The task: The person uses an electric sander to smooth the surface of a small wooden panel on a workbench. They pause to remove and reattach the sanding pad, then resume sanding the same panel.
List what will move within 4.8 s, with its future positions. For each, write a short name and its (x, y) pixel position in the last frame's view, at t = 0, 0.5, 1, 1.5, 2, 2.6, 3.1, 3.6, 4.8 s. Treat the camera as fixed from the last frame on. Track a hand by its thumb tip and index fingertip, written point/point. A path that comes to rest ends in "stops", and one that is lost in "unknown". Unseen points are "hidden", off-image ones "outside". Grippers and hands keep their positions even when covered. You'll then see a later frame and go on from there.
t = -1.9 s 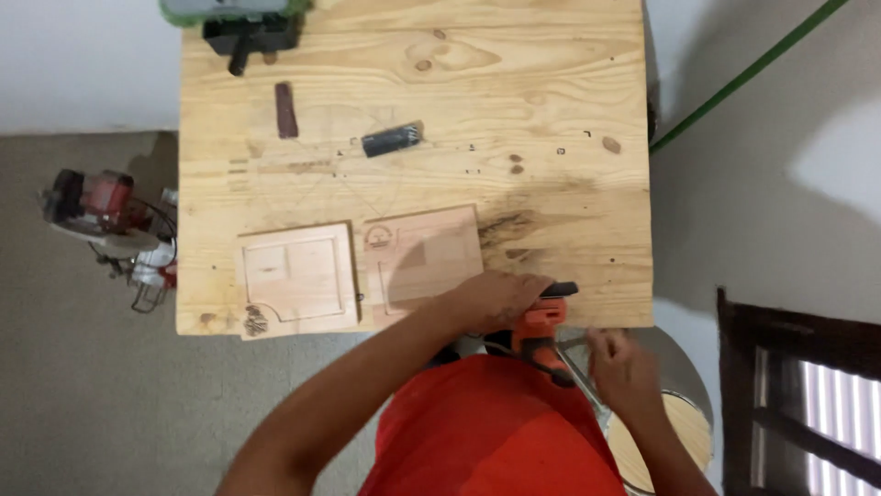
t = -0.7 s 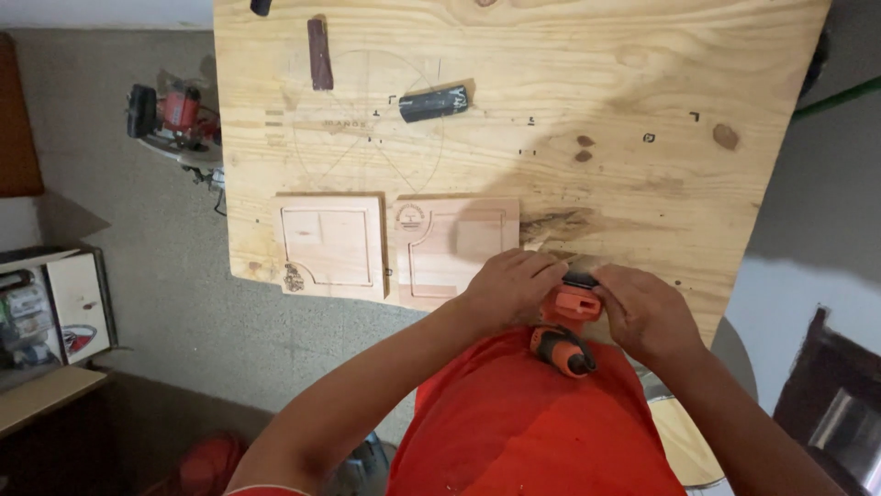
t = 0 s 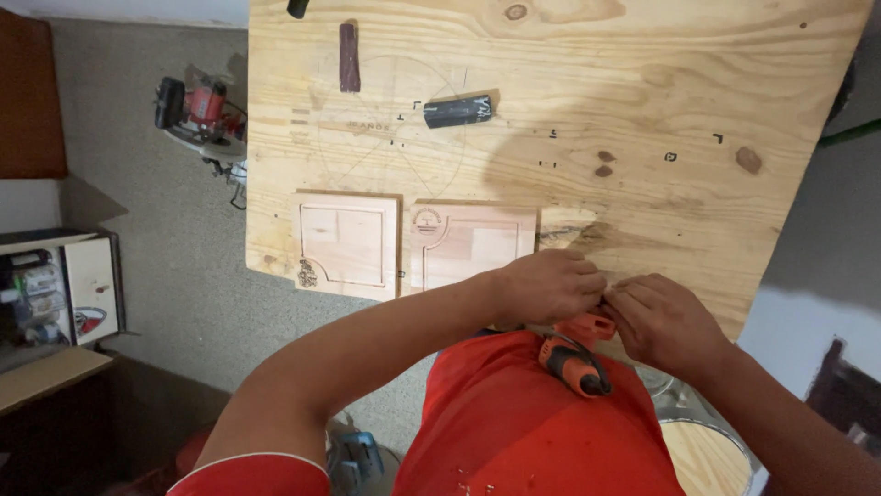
orange and black electric sander: (578, 344) (584, 320) (658, 335) (670, 350) (581, 477) (464, 369) (458, 314) (447, 279) (425, 201)
left hand: (594, 303)/(585, 299) (610, 258)/(607, 262) (684, 309)/(647, 271) (642, 351)/(625, 306) outside (421, 422)/(424, 376) (443, 340)/(451, 290) (420, 281)/(417, 221) (406, 279)/(411, 216)
right hand: (604, 309)/(603, 299) (628, 340)/(602, 302) (706, 353)/(697, 340) (750, 347)/(743, 344) outside/(583, 461) (498, 378)/(495, 370) (466, 345)/(489, 311) (437, 309)/(471, 263) (418, 214)/(453, 172)

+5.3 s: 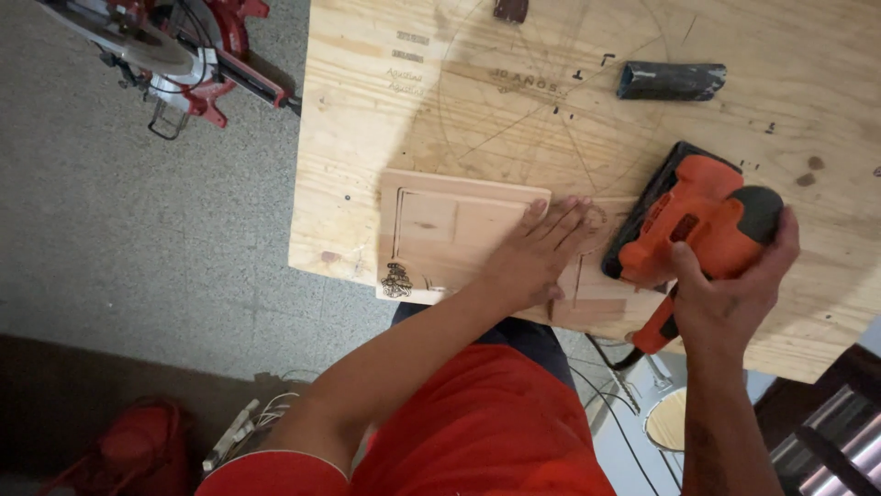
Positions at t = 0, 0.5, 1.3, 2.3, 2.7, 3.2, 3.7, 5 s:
orange and black electric sander: (691, 227) (704, 239) (678, 243) (713, 217) (736, 168) (731, 196) (742, 189) (774, 171)
wooden panel with round logo: (617, 262) (617, 262) (617, 262) (636, 248) (643, 247) (643, 242) (650, 239) (662, 224)
left hand: (560, 296)/(591, 220) (617, 264)/(608, 269) (609, 287)/(601, 299) (632, 260)/(630, 275) (652, 231)/(652, 247) (657, 257)/(658, 277) (666, 254)/(665, 275) (705, 253)/(687, 264)
right hand: (685, 243)/(785, 208) (711, 252)/(809, 231) (664, 258)/(762, 222) (700, 234)/(804, 189) (722, 187)/(831, 128) (717, 223)/(807, 165) (723, 217)/(811, 157) (761, 198)/(853, 138)

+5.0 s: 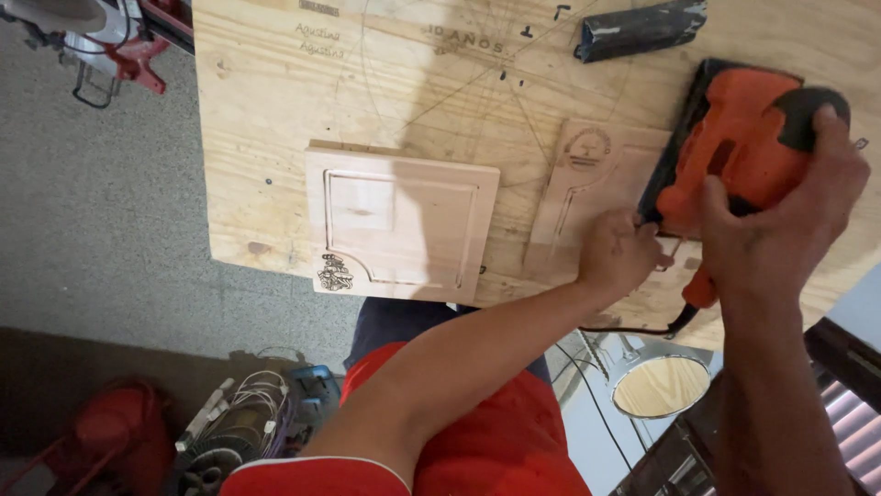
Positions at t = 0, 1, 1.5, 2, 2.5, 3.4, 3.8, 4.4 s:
orange and black electric sander: (736, 152) (744, 120) (757, 88) (779, 72) (767, 76) (754, 81) (749, 73) (725, 83)
wooden panel with round logo: (619, 207) (635, 188) (635, 182) (646, 176) (649, 171) (657, 158) (658, 149) (669, 158)
left hand: (661, 241)/(641, 253) (646, 199)/(654, 224) (659, 178)/(669, 211) (674, 164)/(676, 198) (676, 178)/(663, 203) (678, 160)/(682, 185) (682, 146)/(663, 172) (670, 105)/(656, 116)
right hand: (720, 184)/(826, 116) (724, 142)/(836, 70) unknown

